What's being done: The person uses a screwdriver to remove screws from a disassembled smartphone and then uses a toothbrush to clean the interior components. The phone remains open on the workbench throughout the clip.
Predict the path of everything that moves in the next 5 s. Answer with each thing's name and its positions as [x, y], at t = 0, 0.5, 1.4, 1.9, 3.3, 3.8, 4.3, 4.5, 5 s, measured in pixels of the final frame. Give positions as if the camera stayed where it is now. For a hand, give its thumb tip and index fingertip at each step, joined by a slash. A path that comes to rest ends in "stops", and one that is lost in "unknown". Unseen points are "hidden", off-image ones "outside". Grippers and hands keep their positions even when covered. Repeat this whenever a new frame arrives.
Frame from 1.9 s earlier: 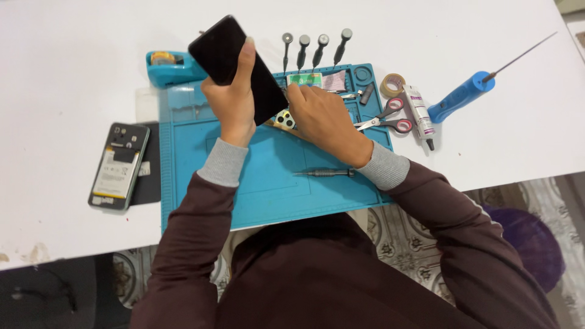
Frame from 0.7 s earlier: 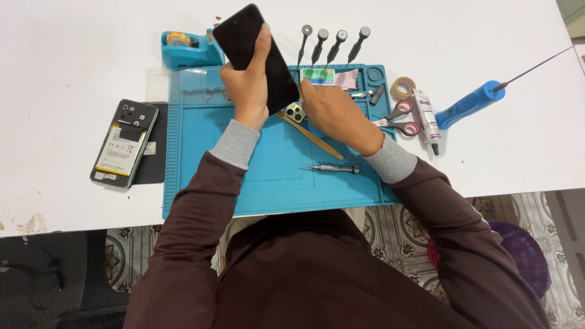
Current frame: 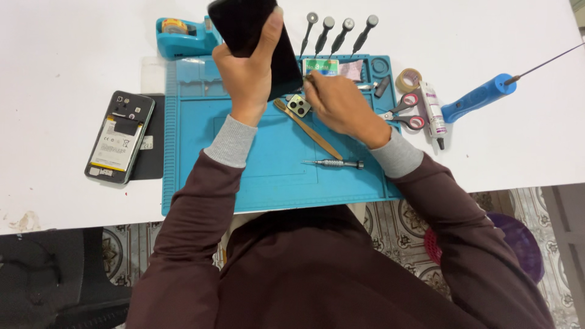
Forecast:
black smartphone with exposed battery: [256, 44] [253, 48] [240, 64] [230, 53] [225, 84] stops
gray metal precision screwdriver: [334, 163] [334, 163] [334, 163] [334, 163] [292, 116] [290, 120] stops
left hand: [272, 25]/[274, 29] [266, 26]/[269, 40] [208, 19]/[277, 24] [183, 22]/[245, 25] [216, 72]/[242, 53] [216, 69]/[240, 51] [222, 64]/[245, 51] stops
right hand: [306, 84]/[312, 87] [307, 86]/[313, 86] [314, 79]/[325, 93] [303, 110]/[319, 105] [280, 122]/[286, 120] [274, 125]/[282, 116] [281, 131]/[280, 107] [281, 133]/[279, 104] [280, 135]/[281, 101]

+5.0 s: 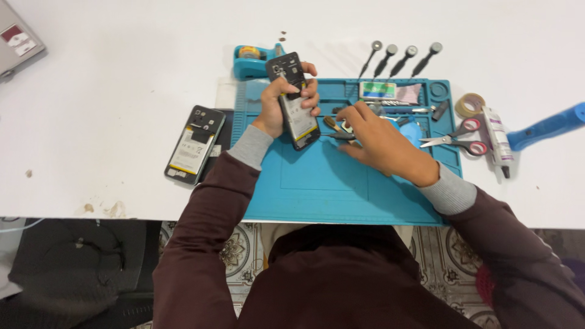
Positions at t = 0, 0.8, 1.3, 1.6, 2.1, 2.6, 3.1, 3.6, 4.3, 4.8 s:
gray metal precision screwdriver: [346, 137] [348, 142] [345, 137] [346, 138] [356, 152] [346, 139] [344, 139] [344, 140] [362, 153] [358, 165]
right hand: [337, 153]/[340, 121] [339, 148]/[342, 139] [338, 144]/[340, 134] [336, 145]/[338, 135] [345, 162]/[339, 152] [341, 146]/[330, 134] [341, 148]/[331, 133] [338, 149]/[332, 135] [351, 161]/[331, 150] [360, 172]/[336, 168]

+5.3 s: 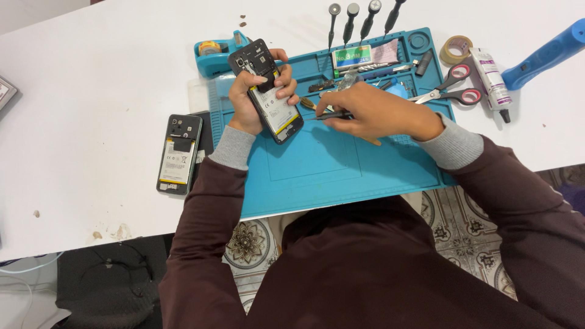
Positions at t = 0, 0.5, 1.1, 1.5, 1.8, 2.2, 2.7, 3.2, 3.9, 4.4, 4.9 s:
right hand: [327, 126]/[318, 117] [322, 123]/[313, 114] [315, 115]/[324, 113] [316, 120]/[315, 113] [315, 119]/[309, 106] [318, 104]/[337, 116] [319, 113]/[328, 97] [319, 114]/[326, 95] [322, 120]/[323, 91] [323, 125]/[323, 95] [320, 117]/[321, 108]

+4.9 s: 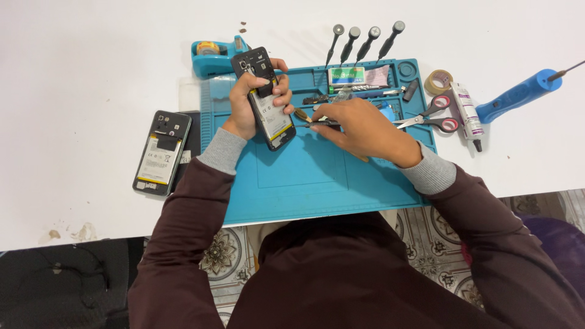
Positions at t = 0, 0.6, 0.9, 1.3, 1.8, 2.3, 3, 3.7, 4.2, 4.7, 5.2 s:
gray metal precision screwdriver: [324, 123] [327, 138] [327, 144] [325, 155] [331, 141] [339, 140] [342, 145] hidden hidden hidden hidden
right hand: [313, 131]/[315, 122] [323, 146]/[321, 141] [326, 150]/[306, 145] [323, 155]/[301, 151] [318, 149]/[318, 144] [329, 150]/[331, 147] [328, 160]/[332, 153] [321, 151]/[324, 146] [319, 152]/[320, 145] [321, 144]/[321, 140] [314, 143]/[308, 129]

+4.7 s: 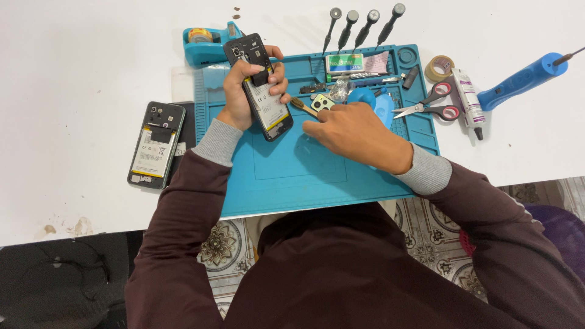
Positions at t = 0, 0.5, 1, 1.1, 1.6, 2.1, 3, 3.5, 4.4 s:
gray metal precision screwdriver: hidden hidden [323, 121] [320, 119] [322, 130] [326, 134] hidden hidden hidden
right hand: [320, 134]/[319, 129] [312, 132]/[306, 118] [305, 130]/[303, 114] [307, 130]/[309, 116] [313, 136]/[310, 129] [319, 144]/[315, 138] [326, 145]/[310, 141] [324, 140]/[309, 138] [321, 139]/[322, 136]

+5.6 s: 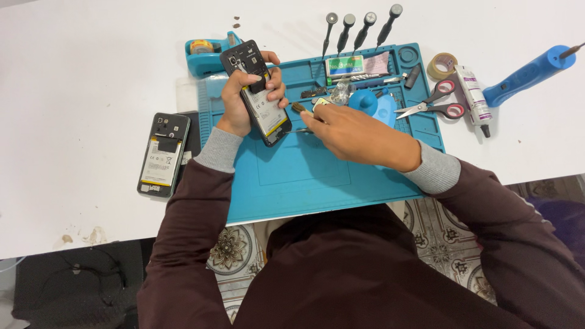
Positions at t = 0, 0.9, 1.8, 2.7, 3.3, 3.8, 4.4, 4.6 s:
right hand: [318, 136]/[301, 115] [310, 142]/[302, 129] [300, 134]/[314, 131] [302, 135]/[311, 126] [302, 135]/[312, 129] [306, 139]/[308, 121] [306, 139]/[309, 109] [308, 139]/[309, 109]

